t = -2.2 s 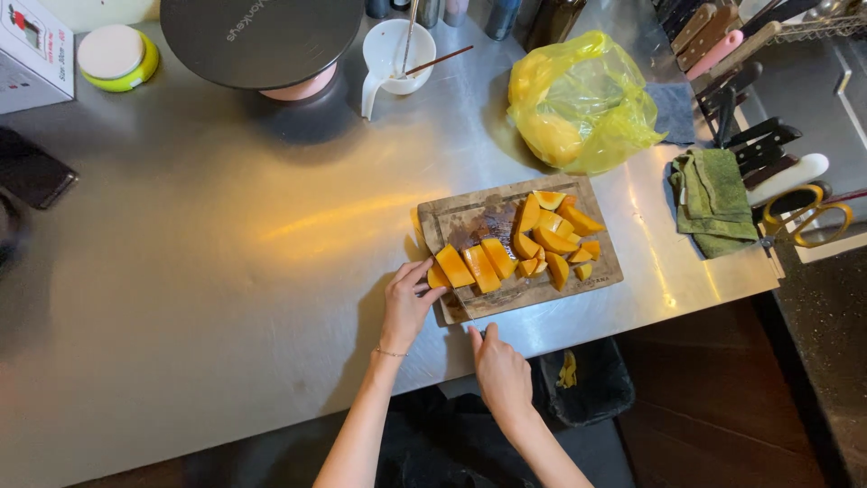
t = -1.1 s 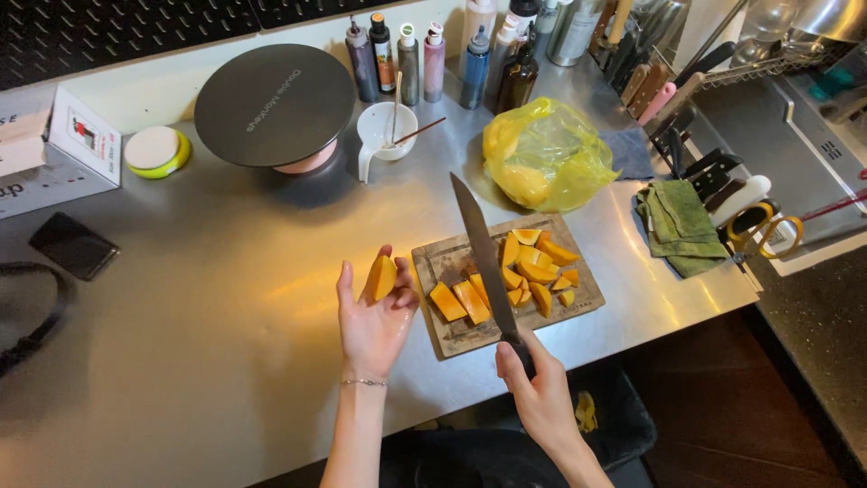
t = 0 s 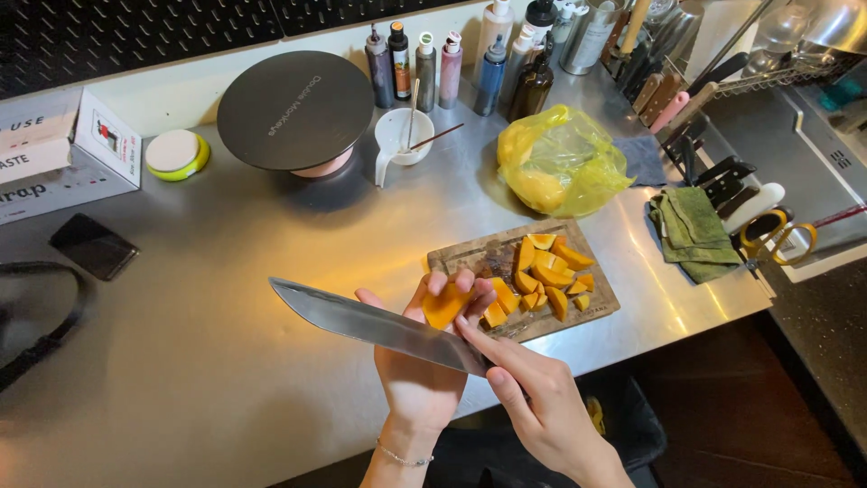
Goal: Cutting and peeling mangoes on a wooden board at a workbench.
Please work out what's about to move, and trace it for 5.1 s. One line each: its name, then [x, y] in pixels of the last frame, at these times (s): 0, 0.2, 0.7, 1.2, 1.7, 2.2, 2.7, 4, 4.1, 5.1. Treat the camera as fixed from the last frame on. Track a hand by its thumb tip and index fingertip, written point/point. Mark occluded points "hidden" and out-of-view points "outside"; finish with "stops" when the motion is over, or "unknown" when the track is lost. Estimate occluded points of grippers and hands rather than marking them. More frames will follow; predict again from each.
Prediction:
large kitchen knife with black handle: [404, 335] [417, 322] [501, 280] [571, 248] [561, 256] [559, 255] [730, 245] [484, 330] [483, 327] [483, 316]
small mango end slice: [443, 306] [451, 301] [529, 265] [591, 250] [565, 263] [544, 262] stops
thick mango slice: [462, 297] [462, 297] [462, 297] [462, 297] [462, 297] [462, 297] [462, 297] [492, 284] [495, 285] [518, 285]
left hand: [359, 294]/[437, 294] [382, 289]/[457, 277] [468, 257]/[548, 240] [545, 251]/[612, 225] [533, 270]/[573, 239] [553, 295]/[559, 286] [639, 331]/[624, 363] [461, 260]/[484, 259] [462, 260]/[483, 257] [468, 253]/[504, 269]
right hand: [487, 370]/[461, 324] [497, 358]/[471, 319] [569, 319]/[550, 278] [630, 285]/[619, 249] [599, 279]/[592, 249] [591, 272]/[572, 265] [758, 283]/[729, 275] [539, 339]/[524, 294] [540, 335]/[524, 293] [556, 329]/[537, 281]

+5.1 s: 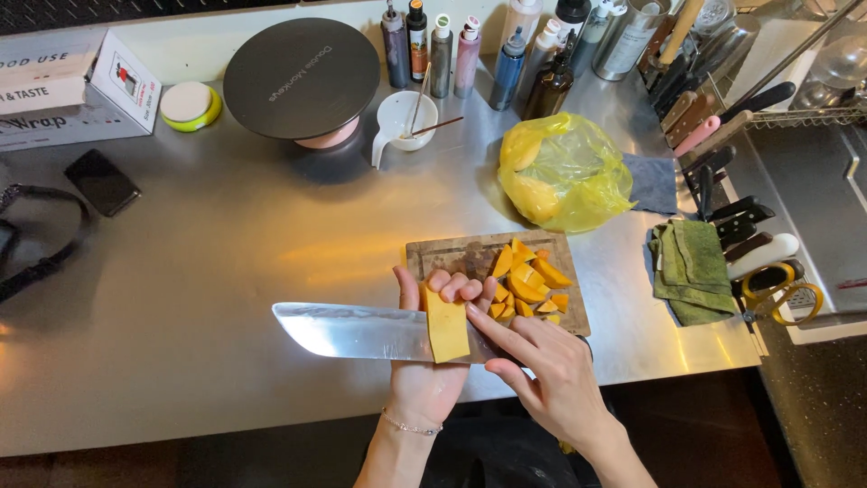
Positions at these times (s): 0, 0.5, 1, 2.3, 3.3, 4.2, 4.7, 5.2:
large kitchen knife with black handle: [406, 335] [401, 325] [401, 301] [469, 328] [469, 336] [464, 334] [672, 461] [469, 336]
thick mango slice: [442, 312] [435, 341] [436, 342] [446, 299] [445, 296] [445, 296] hidden hidden
strip of mango peel: [447, 329] [456, 347] [461, 340] [482, 354] [483, 365] [480, 362] [638, 457] hidden
left hand: [396, 267]/[430, 292] [365, 280]/[436, 325] [426, 305]/[448, 319] [442, 312]/[439, 294] [432, 310]/[432, 295] [439, 311]/[432, 294] [481, 307]/[460, 260] [434, 252]/[447, 254]
right hand: [480, 364]/[474, 308] [487, 357]/[474, 313] [484, 347]/[466, 318] [501, 372]/[493, 365] [501, 383]/[493, 375] [503, 384]/[493, 379] [693, 485]/[646, 468] [535, 373]/[540, 327]

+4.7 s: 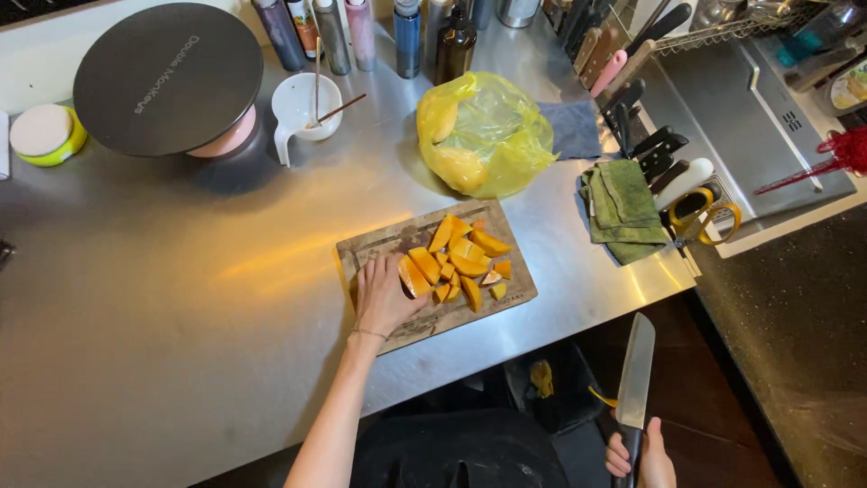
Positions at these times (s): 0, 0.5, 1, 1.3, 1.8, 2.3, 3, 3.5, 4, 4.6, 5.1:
large kitchen knife with black handle: [633, 393] [410, 343] [353, 356] [351, 354] [336, 362] [319, 358] [415, 316] [414, 292] [423, 318] stops
thick mango slice: [413, 277] [396, 290] [371, 306] [375, 322] [369, 361] [348, 403] [321, 357] [369, 321] [398, 285] stops
strip of mango peel: hidden hidden hidden hidden [388, 361] [385, 385] [422, 318] [428, 314] [438, 347] [437, 345] [447, 355]
left hand: [429, 296]/[398, 252] [357, 260]/[371, 259] [333, 281]/[343, 281] [335, 287]/[350, 296] [277, 311]/[342, 339] [244, 331]/[347, 376] [343, 370]/[334, 340] [388, 321]/[377, 297] [394, 304]/[392, 287] [389, 305]/[390, 289] [387, 306]/[387, 291]
right hand: [653, 411]/[611, 405] [485, 365]/[482, 316] [419, 364]/[400, 321] [427, 365]/[407, 313] [430, 373]/[405, 324] [423, 373]/[390, 325] [438, 352]/[423, 330] [450, 330]/[442, 317] [462, 359]/[452, 349] [459, 354]/[451, 346] [473, 365]/[464, 357]

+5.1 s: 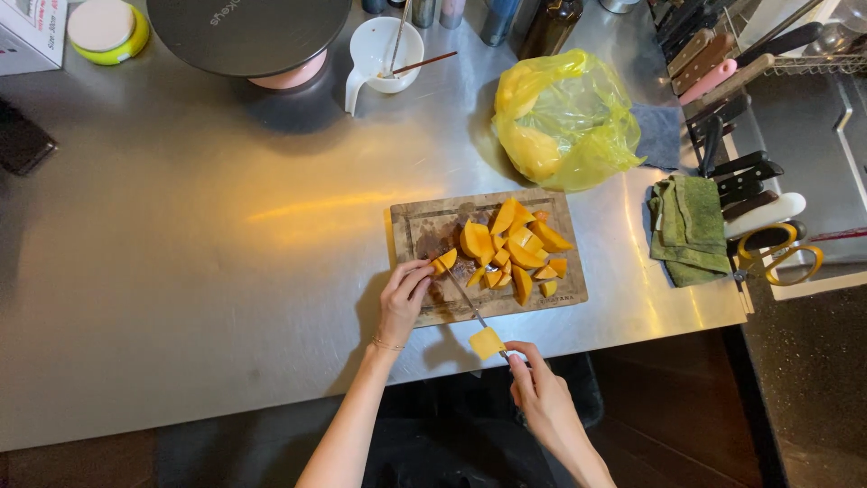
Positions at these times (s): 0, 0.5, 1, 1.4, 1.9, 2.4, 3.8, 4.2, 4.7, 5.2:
large kitchen knife with black handle: [473, 308] [469, 308] [564, 362] [637, 397] [528, 262] [425, 314] [394, 331] [413, 295] [497, 280] [460, 302]
glossy mango slice: [478, 241] [478, 241] [478, 241] [478, 249] [476, 232] [448, 264] [458, 334] [472, 316] [410, 286] [432, 265]
strip of mango peel: [486, 343] [480, 341] [561, 393] [570, 387] hidden hidden hidden hidden hidden hidden
strip of mango peel: hidden hidden hidden hidden hidden hidden [462, 344] [471, 310] [514, 310] [477, 334]
left hand: [430, 281]/[434, 266] [429, 281]/[433, 268] [450, 284]/[452, 267] [485, 267]/[477, 213] [472, 220]/[466, 184] [395, 226]/[430, 225] [290, 291]/[437, 327] [437, 309]/[471, 260] [434, 295]/[423, 272] [422, 278]/[420, 257]
right hand: [516, 360]/[504, 349] [508, 357]/[497, 348] [580, 414]/[562, 403] [664, 434]/[625, 417] [589, 335]/[573, 293] [497, 339]/[490, 279] [512, 353]/[481, 290] [525, 341]/[498, 285] [531, 335]/[516, 306] [501, 355]/[488, 339]

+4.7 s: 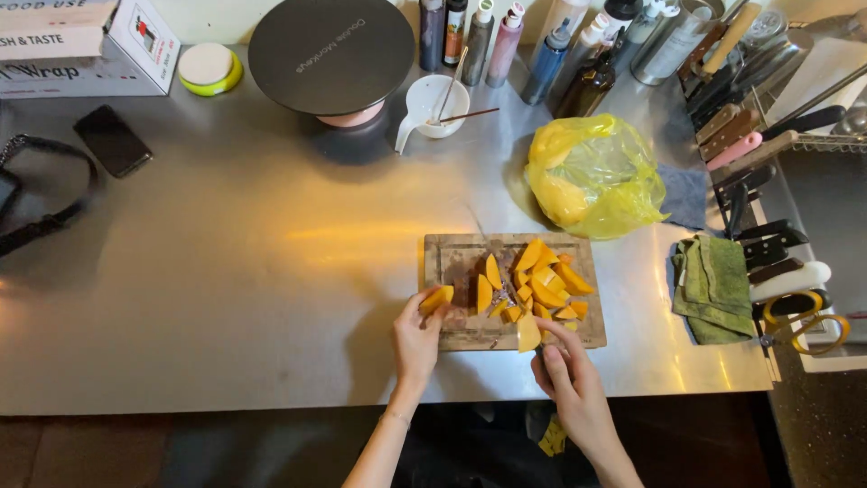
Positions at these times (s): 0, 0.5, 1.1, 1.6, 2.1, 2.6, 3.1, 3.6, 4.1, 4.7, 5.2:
large kitchen knife with black handle: [515, 301] [479, 322] [477, 339] [596, 420] [706, 454] [778, 427] [760, 375] [677, 330] [672, 344] [685, 303] [572, 364]
glossy mango slice: [436, 300] [457, 286] [463, 284] [460, 292] [476, 288] [493, 284] [489, 288] hidden hidden hidden hidden
mango wedge with skin: [546, 258] [546, 258] [546, 258] [546, 258] [546, 258] [546, 258] [546, 258] [546, 258] [548, 254] [581, 233] [595, 323]
strip of mango peel: [528, 332] [492, 354] [486, 360] [593, 441] [600, 427] hidden hidden hidden hidden hidden hidden
left hand: [456, 311]/[449, 289] [447, 298]/[447, 278] [449, 295]/[455, 281] [472, 287]/[471, 269] [508, 304]/[518, 291] [546, 341]/[555, 325] [519, 316]/[518, 296] [522, 252]/[520, 235] [545, 264]/[552, 252] [589, 216]/[612, 221] [556, 252]/[609, 268]
right hand: [542, 354]/[530, 327] [512, 375]/[502, 360] [501, 380]/[495, 366] [593, 468]/[577, 445] outside/[683, 477] [781, 470]/[747, 453] [770, 431]/[747, 409] [681, 381]/[660, 366] [663, 389]/[653, 373] [695, 365]/[670, 339] [666, 404]/[631, 355]

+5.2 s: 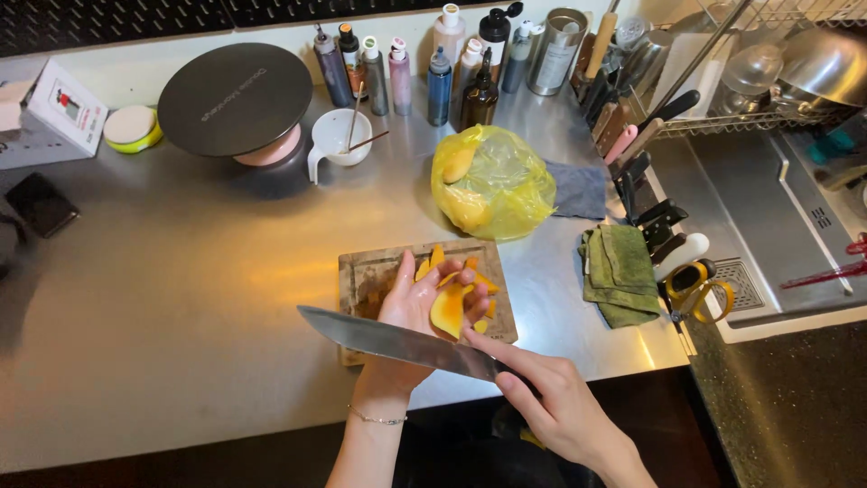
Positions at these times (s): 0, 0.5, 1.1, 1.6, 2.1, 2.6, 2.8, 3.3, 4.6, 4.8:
large kitchen knife with black handle: [423, 350] [379, 338] [308, 305] [311, 289] [377, 272] [498, 270] [602, 292] [634, 320] [585, 341] [575, 357]
mango wedge with skin: [448, 310] [408, 305] [337, 289] [353, 290] [416, 303] [460, 280] stops
yellow plastic bag: [492, 183] [492, 183] [492, 183] [492, 183] [492, 183] [492, 183] [492, 183] [493, 181] [475, 191] [450, 193]
yellow mango: [458, 163] [458, 163] [458, 163] [458, 163] [458, 163] [458, 163] [458, 163] [458, 163] [438, 150] [439, 161]
left hand: [404, 250]/[448, 258] [350, 233]/[390, 280] [266, 231]/[302, 263] [279, 255]/[303, 274] [360, 296]/[387, 286] [427, 370]/[447, 366] [527, 394]/[542, 408] [489, 184]/[497, 178] [466, 153]/[463, 151] [451, 173]/[428, 144]
right hand: [505, 375]/[478, 335] [456, 367]/[427, 328] [372, 344]/[361, 301] [372, 335]/[369, 290] [409, 324]/[413, 290] [518, 313]/[508, 297] [610, 343]/[587, 320] [648, 376]/[638, 356] [593, 399]/[594, 381] [581, 392]/[584, 373]

